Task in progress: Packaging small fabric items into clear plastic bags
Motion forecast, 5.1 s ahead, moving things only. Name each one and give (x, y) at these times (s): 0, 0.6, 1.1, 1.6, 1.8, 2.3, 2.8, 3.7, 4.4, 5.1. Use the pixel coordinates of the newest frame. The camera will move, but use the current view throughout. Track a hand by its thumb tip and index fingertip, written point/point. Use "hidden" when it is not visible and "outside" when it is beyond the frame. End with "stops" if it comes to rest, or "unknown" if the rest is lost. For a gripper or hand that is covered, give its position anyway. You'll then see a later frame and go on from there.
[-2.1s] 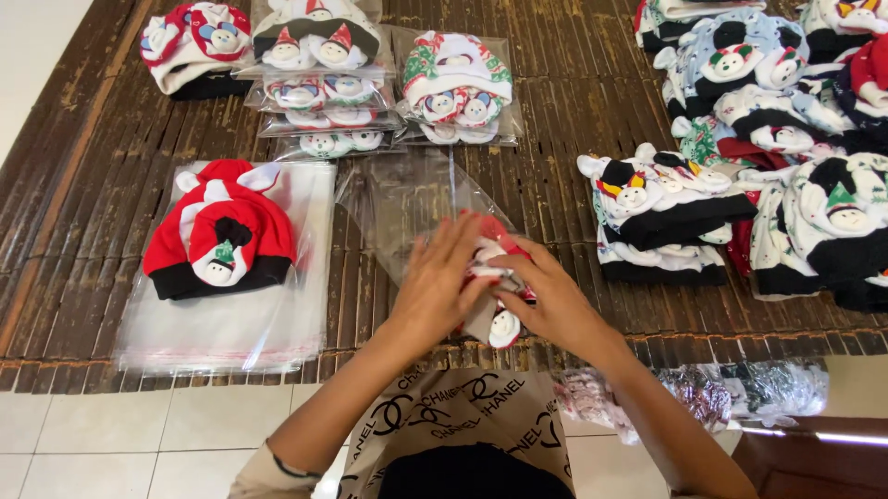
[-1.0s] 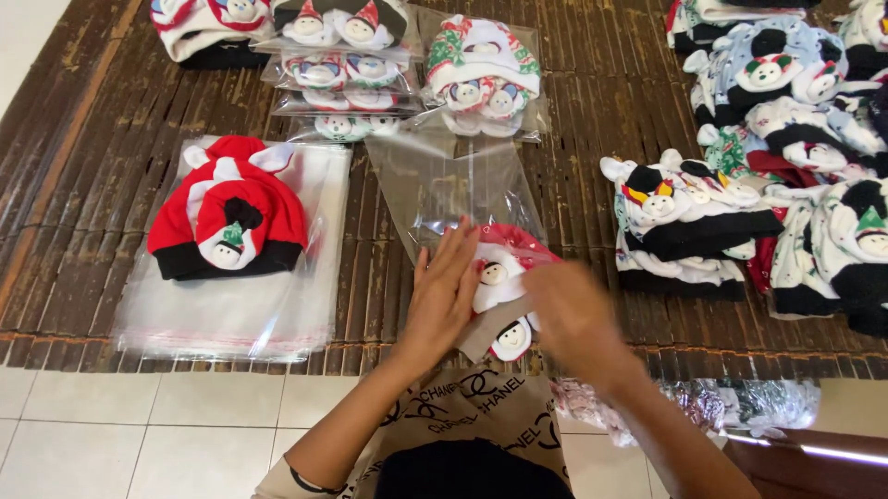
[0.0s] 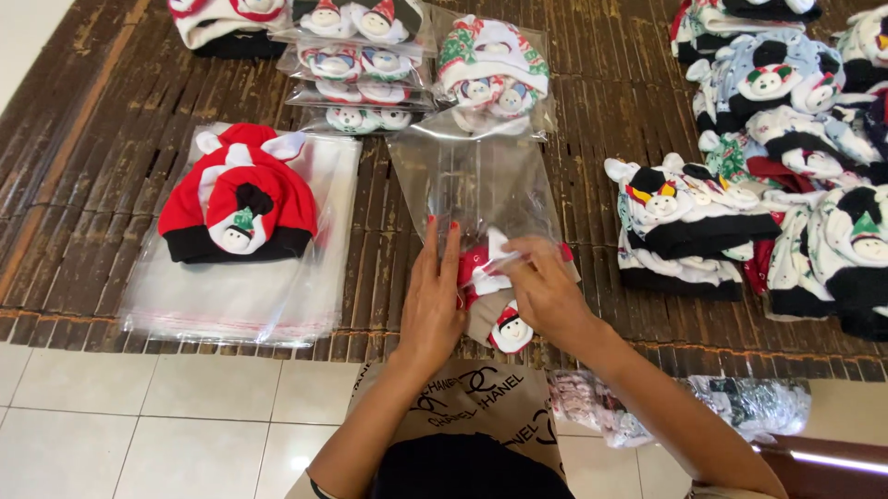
red and white baby hat and booties set with gray brim: (499, 277) (513, 277) (513, 264) (512, 260) (513, 265) (506, 253) (500, 256) (492, 240) (459, 239) (468, 252)
clear plastic bag: (472, 191) (458, 202) (459, 196) (454, 198) (463, 192) (457, 194) (446, 196) (456, 196) (444, 203) (440, 211)
left hand: (450, 300)/(457, 224) (441, 280)/(452, 233) (460, 295)/(479, 259) (489, 298)/(485, 274) (490, 302)/(473, 258) (477, 286)/(460, 240) (473, 307)/(430, 242) (480, 259)/(490, 226) (497, 274)/(509, 239) (495, 300)/(519, 264)
right hand: (512, 270)/(501, 272) (486, 291)/(469, 266) (517, 294)/(493, 258) (538, 209)/(551, 209) (552, 235)/(557, 226) (553, 211)/(543, 213) (545, 267)/(559, 248) (510, 300)/(495, 254) (502, 275)/(492, 263) (497, 290)/(501, 290)

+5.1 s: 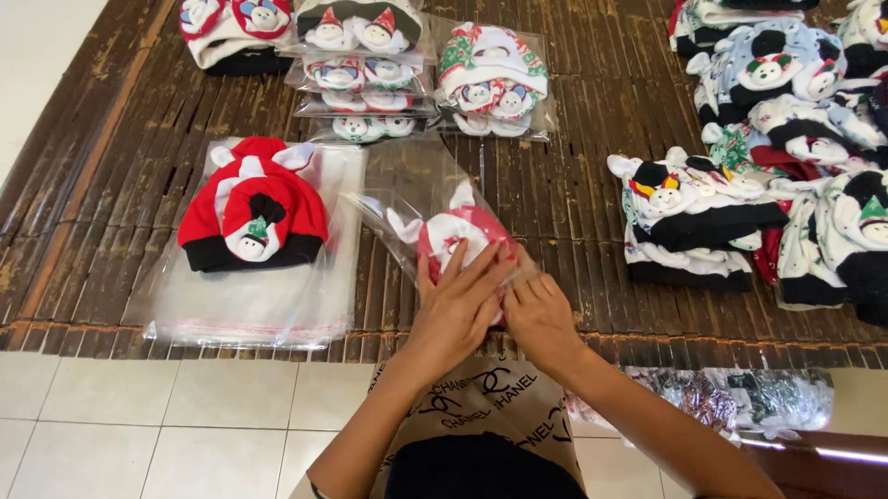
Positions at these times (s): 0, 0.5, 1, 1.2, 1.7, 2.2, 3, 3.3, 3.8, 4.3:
red and white baby hat and booties set with gray brim: (465, 249) (448, 226) (494, 259) (483, 253) (472, 249) (465, 232) (460, 227) (457, 228) (463, 239) (484, 214)
clear plastic bag: (436, 211) (437, 212) (472, 227) (455, 222) (449, 221) (453, 209) (460, 211) (461, 214) (464, 225) (481, 207)
left hand: (493, 295)/(515, 259) (462, 272)/(475, 236) (491, 304)/(495, 254) (471, 298)/(487, 251) (429, 310)/(444, 250) (431, 293)/(461, 242) (485, 272)/(488, 233) (493, 265)/(501, 227) (429, 234)/(403, 249) (422, 212)/(425, 217)
right hand: (495, 286)/(499, 286) (465, 278)/(458, 254) (499, 342)/(491, 296) (484, 332)/(466, 286) (486, 346)/(462, 315) (523, 265)/(511, 229) (527, 282)/(521, 278) (512, 283)/(504, 273) (521, 241)/(522, 242) (530, 199)/(554, 164)

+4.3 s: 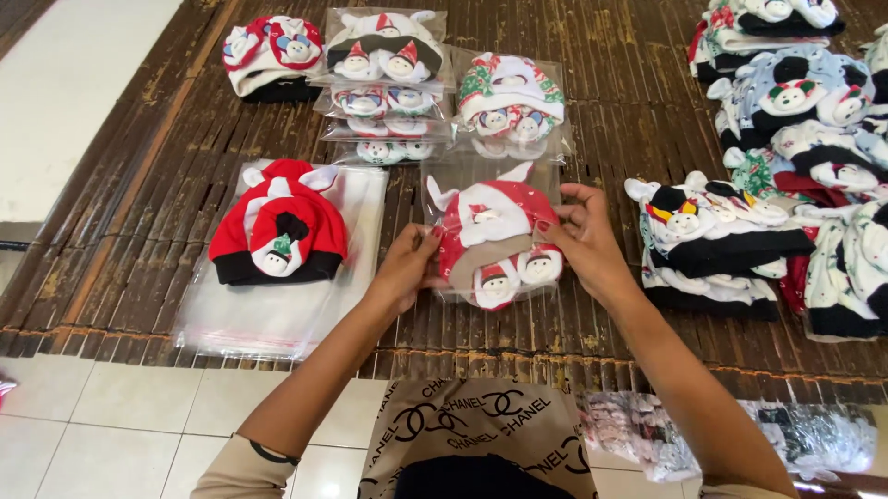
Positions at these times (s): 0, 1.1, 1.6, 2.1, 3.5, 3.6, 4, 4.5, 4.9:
red and white baby hat and booties set with gray brim: (495, 236) (508, 223) (501, 273) (499, 259) (463, 230) (464, 230) (465, 245) (467, 239) (463, 249)
clear plastic bag: (493, 229) (506, 223) (495, 261) (497, 246) (471, 246) (472, 249) (473, 262) (470, 261) (466, 269)
left hand: (435, 232)/(438, 237) (456, 301)/(470, 234) (454, 346)/(454, 318) (442, 318)/(449, 302) (448, 332)/(440, 327) (442, 331)/(434, 327) (397, 359)/(412, 315) (420, 312)/(397, 262) (406, 316)/(378, 279)
right hand: (541, 223)/(566, 189) (482, 265)/(478, 223) (484, 341)/(473, 288) (483, 320)/(467, 277) (450, 287)/(437, 247) (457, 293)/(441, 246) (536, 402)/(525, 407) (545, 270)/(546, 276) (549, 278)/(546, 290)

